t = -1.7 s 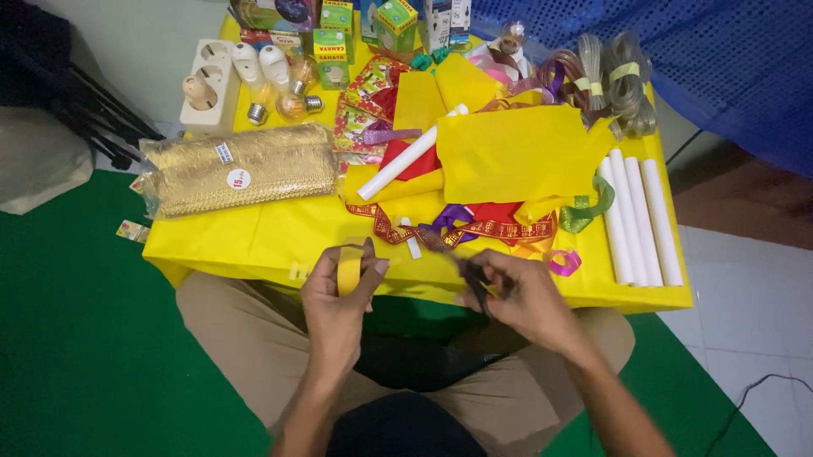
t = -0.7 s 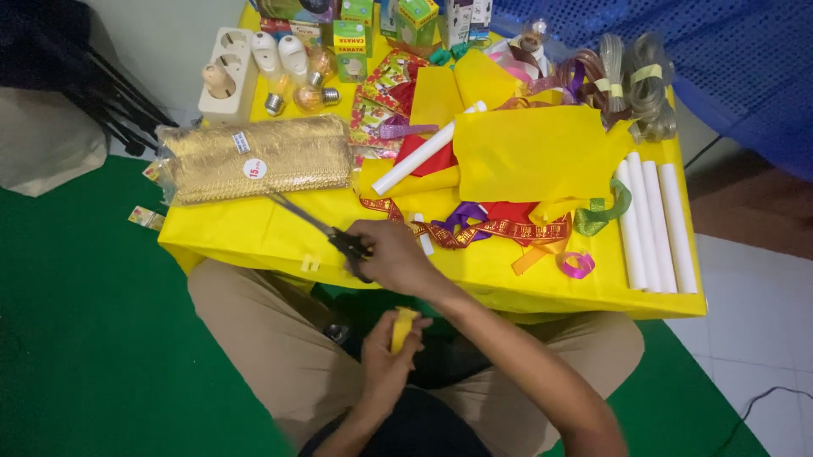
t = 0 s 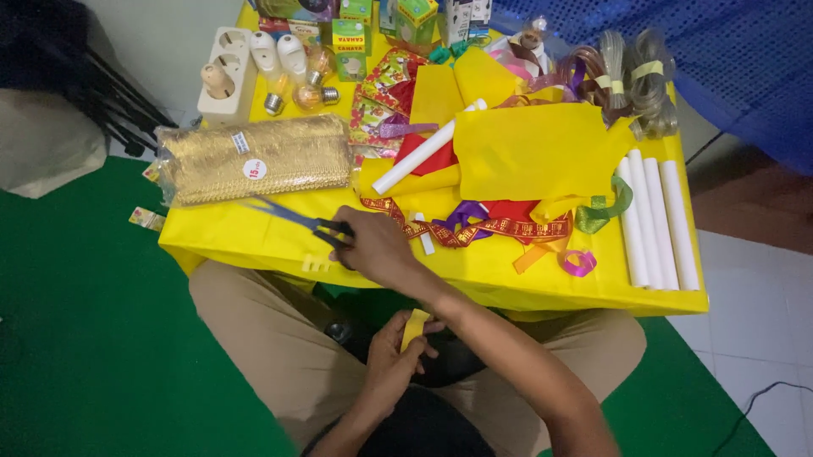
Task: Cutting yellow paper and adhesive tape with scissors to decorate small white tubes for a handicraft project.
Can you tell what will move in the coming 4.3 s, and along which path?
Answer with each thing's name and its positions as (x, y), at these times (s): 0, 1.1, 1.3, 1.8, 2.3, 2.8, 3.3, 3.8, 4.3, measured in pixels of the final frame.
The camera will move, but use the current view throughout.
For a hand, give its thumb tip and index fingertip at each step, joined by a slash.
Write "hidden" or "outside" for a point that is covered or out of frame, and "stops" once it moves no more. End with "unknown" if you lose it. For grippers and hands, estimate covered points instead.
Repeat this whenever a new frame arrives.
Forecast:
black-handled scissors: (313, 225) (440, 235) (458, 234) (480, 236) (492, 288) (489, 285) stops
yellow adhesive tape roll: (414, 330) (433, 282) (437, 284) (434, 298) (417, 278) (427, 288) stops
left hand: (423, 336)/(430, 314) (443, 290)/(440, 254) (443, 288)/(449, 255) (440, 271)/(456, 271) (430, 258)/(443, 259) (426, 258)/(444, 267) stops
right hand: (330, 256)/(335, 230) (445, 264)/(441, 246) (448, 273)/(446, 251) (456, 269)/(459, 245) (496, 337)/(504, 312) (490, 334)/(506, 309) (494, 327)/(493, 302) stops

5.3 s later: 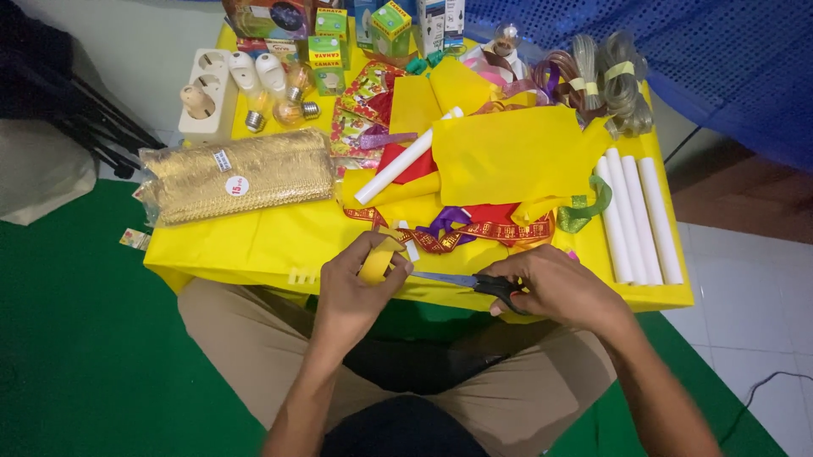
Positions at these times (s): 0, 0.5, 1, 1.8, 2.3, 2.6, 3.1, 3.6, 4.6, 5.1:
black-handled scissors: (478, 282) (458, 217) (419, 230) (293, 247) (415, 223) (417, 222) (451, 187) (452, 185) (493, 235) (492, 239)
yellow adhesive tape roll: (377, 263) (364, 265) (361, 292) (418, 340) (406, 287) (419, 270) (418, 244) (430, 248) (416, 245) (422, 251)
left hand: (407, 265)/(404, 247) (392, 254)/(382, 247) (385, 282)/(379, 272) (436, 337)/(440, 326) (410, 280)/(423, 256) (421, 261)/(429, 234) (434, 243)/(432, 206) (439, 236)/(454, 228) (420, 220)/(446, 221) (429, 222)/(453, 227)
right hand: (493, 308)/(487, 293) (413, 257)/(426, 226) (398, 256)/(398, 237) (318, 269)/(310, 248) (424, 262)/(415, 245) (438, 241)/(423, 222) (442, 227)/(437, 203) (442, 227)/(442, 209) (507, 287)/(495, 253) (498, 286)/(484, 253)

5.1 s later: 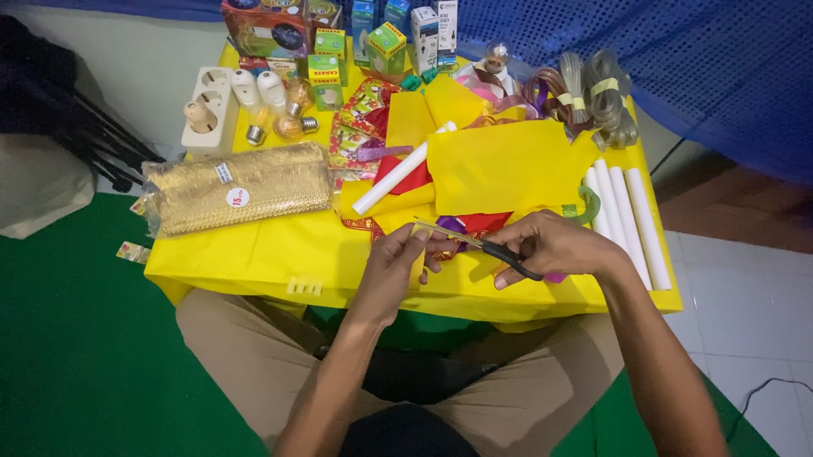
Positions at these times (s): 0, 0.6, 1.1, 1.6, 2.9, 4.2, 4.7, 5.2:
black-handled scissors: (485, 246) (486, 246) (487, 244) (489, 242) (492, 181) (302, 258) (382, 207) (420, 161)
yellow adhesive tape roll: (418, 258) (419, 257) (419, 257) (419, 257) (369, 210) (170, 208) (253, 204) (415, 229)
left hand: (425, 230)/(447, 234) (427, 228)/(450, 234) (424, 228)/(449, 235) (424, 233)/(448, 239) (406, 203)/(391, 192) (156, 199)/(170, 173) (250, 209)/(268, 169) (406, 227)/(420, 186)
right hand: (492, 292)/(478, 260) (495, 287)/(478, 255) (494, 283)/(478, 253) (503, 277)/(487, 248) (445, 213)/(459, 191) (335, 274)/(318, 264) (368, 230)/(367, 204) (422, 198)/(422, 176)

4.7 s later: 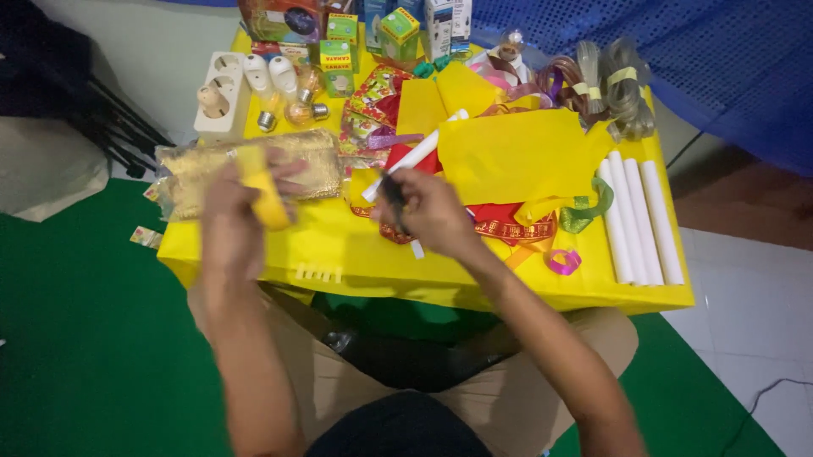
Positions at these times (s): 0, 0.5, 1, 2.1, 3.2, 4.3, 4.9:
black-handled scissors: (393, 194) (431, 149) (447, 155) (489, 218) (490, 216) (498, 214) (488, 164)
yellow adhesive tape roll: (264, 188) (425, 217) (423, 213) (425, 218) (424, 218) (396, 186) (384, 185)
left hand: (261, 193)/(279, 154) (416, 215)/(431, 175) (440, 215)/(449, 178) (431, 193)/(444, 199) (431, 195)/(445, 200) (422, 194)/(417, 180) (421, 178)/(406, 167)
right hand: (377, 217)/(378, 191) (433, 186)/(434, 163) (440, 198)/(444, 175) (488, 259)/(494, 241) (488, 256)/(485, 234) (525, 233)/(505, 217) (444, 191)/(457, 164)

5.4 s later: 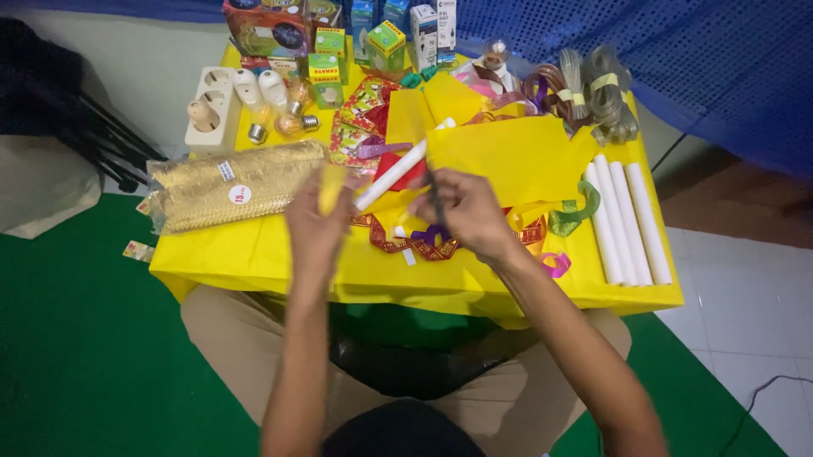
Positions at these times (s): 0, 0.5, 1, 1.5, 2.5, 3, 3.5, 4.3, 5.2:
black-handled scissors: (432, 185) (318, 256) (376, 236) (449, 138) (467, 157) (489, 220) (485, 218) (484, 216) (491, 215)
yellow adhesive tape roll: (332, 189) (271, 119) (273, 127) (418, 197) (431, 218) (426, 218) (423, 218) (424, 215) (397, 177)
left hand: (355, 186)/(351, 173) (265, 100)/(288, 88) (252, 91)/(291, 94) (420, 201)/(444, 165) (433, 195)/(447, 203) (431, 189)/(440, 195) (431, 191)/(438, 197) (431, 188)/(437, 193) (426, 180)/(418, 166)
right hand: (405, 208)/(409, 185) (346, 272)/(330, 260) (362, 255)/(367, 233) (430, 176)/(439, 149) (450, 199)/(456, 173) (491, 262)/(491, 238) (482, 256)/(476, 224) (480, 253)/(471, 221) (503, 232)/(491, 203)

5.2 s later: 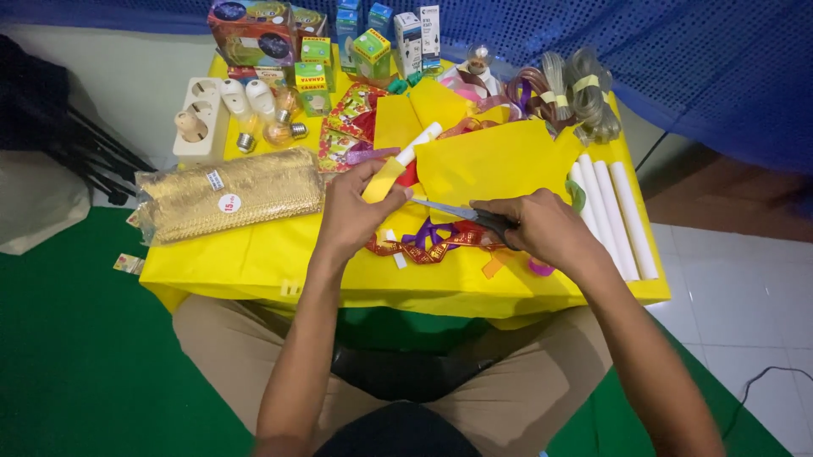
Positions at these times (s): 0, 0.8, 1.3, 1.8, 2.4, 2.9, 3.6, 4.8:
black-handled scissors: (478, 216) (453, 149) (396, 229) (325, 256) (440, 134) (444, 133) (463, 148) (468, 213)
yellow adhesive tape roll: (382, 182) (372, 181) (293, 152) (296, 133) (374, 178) (416, 195) (423, 212) (416, 219)
left hand: (411, 183)/(403, 170) (398, 173)/(386, 163) (295, 131)/(303, 123) (285, 113)/(318, 104) (369, 183)/(385, 150) (418, 207)/(431, 155) (426, 191)/(437, 195) (419, 186)/(422, 191)
right hand: (489, 232)/(477, 204) (410, 177)/(419, 154) (393, 229)/(378, 232) (343, 282)/(339, 261) (414, 171)/(416, 148) (430, 168)/(433, 148) (434, 180)/(437, 155) (467, 255)/(461, 226)

